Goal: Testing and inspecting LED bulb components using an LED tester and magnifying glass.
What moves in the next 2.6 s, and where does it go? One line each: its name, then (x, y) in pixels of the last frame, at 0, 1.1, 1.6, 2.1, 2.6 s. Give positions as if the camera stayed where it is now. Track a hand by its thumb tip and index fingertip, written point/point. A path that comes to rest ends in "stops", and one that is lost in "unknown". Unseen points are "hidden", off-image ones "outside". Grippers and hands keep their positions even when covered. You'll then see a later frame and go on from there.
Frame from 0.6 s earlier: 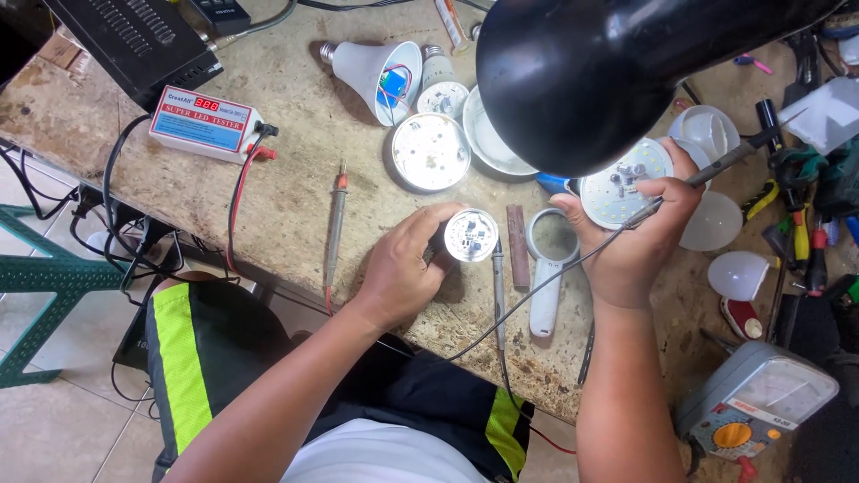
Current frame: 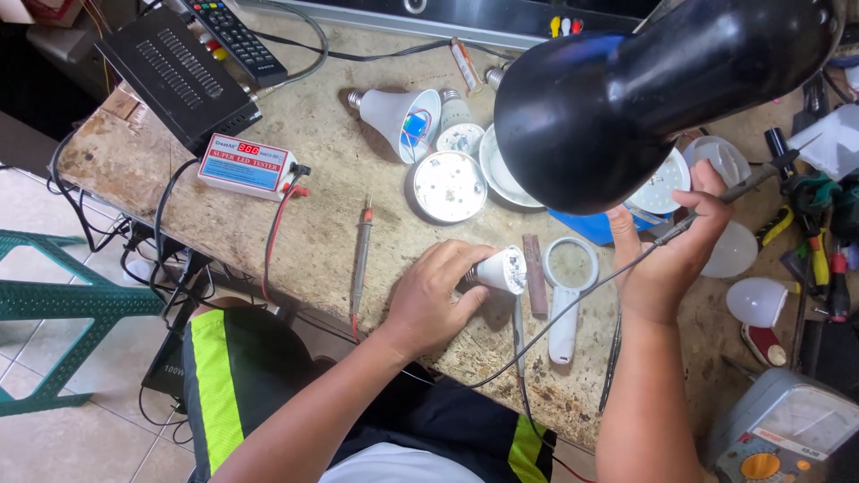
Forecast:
small white LED bulb without cover: (499, 271) (483, 246) stops
medium LED bulb with exposed board: (497, 76) (534, 96) (492, 102) (438, 109) (389, 183)
corded soldering iron: (735, 192) (695, 242) (753, 220) (747, 248) (726, 263)
left hand: (486, 290)/(491, 251) (533, 62)/(525, 71) unknown
right hand: (618, 202)/(675, 201) (661, 216)/(689, 205) (650, 230)/(692, 222) (681, 223)/(725, 220) (676, 230)/(716, 230)

